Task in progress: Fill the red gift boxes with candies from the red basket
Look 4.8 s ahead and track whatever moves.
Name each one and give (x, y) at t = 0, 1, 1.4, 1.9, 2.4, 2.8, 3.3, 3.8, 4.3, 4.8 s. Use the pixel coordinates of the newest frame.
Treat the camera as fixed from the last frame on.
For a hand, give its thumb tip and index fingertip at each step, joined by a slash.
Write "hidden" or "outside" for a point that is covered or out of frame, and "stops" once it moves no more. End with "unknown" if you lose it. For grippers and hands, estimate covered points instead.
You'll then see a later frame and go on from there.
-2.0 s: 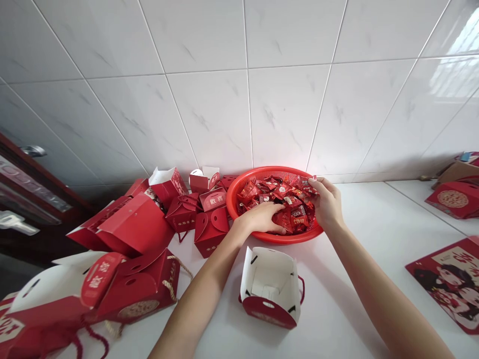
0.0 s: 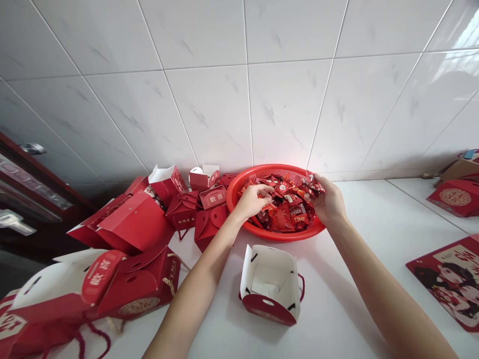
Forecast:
shiny dark red candy packet: (313, 185) (312, 186) (313, 186) (313, 186) (313, 187) (310, 186) (310, 187) (307, 188) (301, 189) (299, 191)
red and yellow cartoon snack packet: hidden hidden hidden hidden (261, 203) (261, 202) (265, 205) (269, 201) (271, 192) (276, 194)
left hand: (269, 199)/(275, 191) (260, 202)/(255, 212) (258, 196)/(260, 198) (249, 204)/(254, 193) (253, 206)/(258, 207) (254, 206)/(259, 192) (265, 208)/(262, 196) (268, 198)/(270, 189) (265, 187)/(273, 187) (282, 193)/(280, 195)
right hand: (311, 173)/(312, 179) (310, 174)/(311, 181) (310, 174)/(311, 181) (310, 174)/(311, 181) (309, 175)/(311, 182) (307, 174)/(308, 184) (306, 175)/(308, 184) (303, 177)/(304, 182) (298, 181)/(300, 187) (289, 189)/(291, 191)

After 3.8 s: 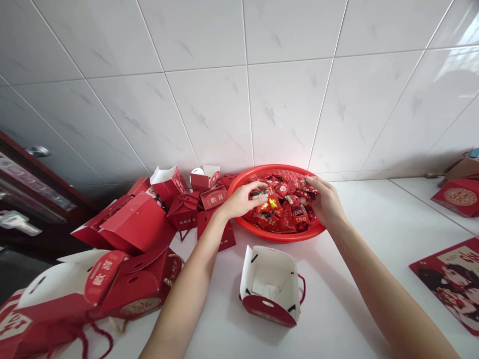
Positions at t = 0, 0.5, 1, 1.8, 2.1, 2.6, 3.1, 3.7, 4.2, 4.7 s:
shiny dark red candy packet: (308, 188) (302, 189) (299, 191) (297, 187) (296, 186) (305, 185) (309, 192) (300, 196) (296, 199) (296, 197)
red and yellow cartoon snack packet: (269, 201) (271, 192) (276, 194) (273, 188) (273, 188) (272, 186) (273, 185) (276, 187) stops
left hand: (269, 198)/(270, 189) (265, 188)/(274, 188) (283, 194)/(280, 196) (275, 185)/(271, 192) (275, 185)/(272, 192) (273, 182)/(269, 190) (270, 181)/(267, 188) (275, 184)/(271, 191) (281, 191)/(277, 195) (279, 193)/(279, 193)
right hand: (304, 177)/(304, 182) (298, 181)/(300, 187) (289, 190)/(291, 191) (297, 181)/(294, 182) (296, 182)/(295, 183) (304, 177)/(306, 180) (305, 183)/(306, 184) (295, 189)/(292, 188) (286, 188)/(289, 197) (286, 190)/(290, 196)

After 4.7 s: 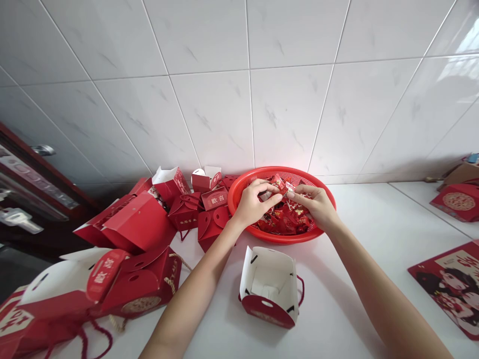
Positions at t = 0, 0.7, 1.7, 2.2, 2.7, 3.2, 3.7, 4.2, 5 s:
shiny dark red candy packet: (296, 199) (299, 194) (297, 196) (301, 196) (297, 196) (299, 193) (301, 194) (300, 190) (300, 189)
red and yellow cartoon snack packet: (278, 188) (266, 181) (276, 191) (277, 193) (277, 194) (278, 190) (281, 194) (276, 190) (277, 192)
left hand: (279, 195)/(279, 194) (263, 181)/(254, 169) (277, 190)/(278, 194) (272, 188)/(274, 194) (284, 195)/(282, 199) (278, 189)/(277, 193) (282, 194)/(283, 196) (278, 190)/(279, 190) (278, 191)/(279, 193)
right hand: (286, 192)/(290, 198) (291, 186)/(296, 195) (283, 202)/(285, 190) (289, 202)/(291, 194) (289, 201)/(283, 185) (290, 194)/(293, 186) (286, 198)/(288, 194) (288, 194)/(287, 190) (290, 190)/(287, 186)

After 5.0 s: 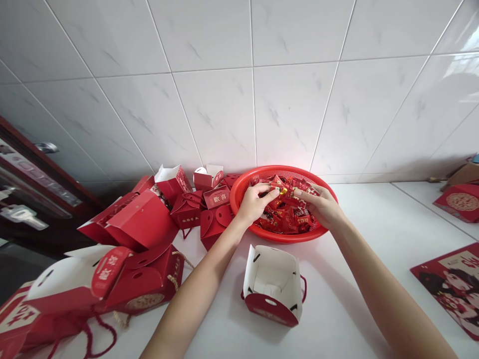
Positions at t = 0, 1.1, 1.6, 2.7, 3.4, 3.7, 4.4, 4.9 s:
shiny dark red candy packet: (304, 188) (309, 188) (311, 188) (329, 188) (338, 195) (356, 256) (335, 326) (336, 333)
red and yellow cartoon snack packet: (280, 190) (281, 193) (282, 198) (289, 212) (276, 227) (268, 249) (279, 275) (278, 292)
open red gift box with white interior: (273, 285) (273, 285) (273, 285) (273, 285) (273, 285) (273, 285) (273, 285) (284, 294)
left hand: (281, 190)/(282, 192) (280, 187)/(279, 189) (270, 189)/(273, 180) (270, 213)/(280, 202) (282, 236)/(280, 232) (269, 264)/(264, 259) (264, 278)/(258, 286) (252, 288)/(251, 297)
right hand: (294, 189)/(290, 185) (297, 186)/(296, 186) (297, 184)/(296, 183) (313, 190)/(312, 189) (318, 200)/(319, 195) (347, 280)/(335, 272) (333, 342)/(339, 355) (341, 340)/(345, 353)

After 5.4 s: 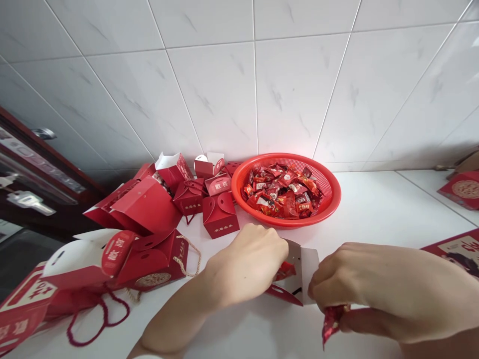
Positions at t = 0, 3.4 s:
shiny dark red candy packet: (333, 320) (318, 213)
red and yellow cartoon snack packet: (284, 271) (270, 270)
open red gift box with white interior: (287, 274) (275, 270)
left hand: (262, 265)/(263, 278) (279, 237)/(276, 252)
right hand: (335, 325)/(336, 334) (305, 230)/(307, 226)

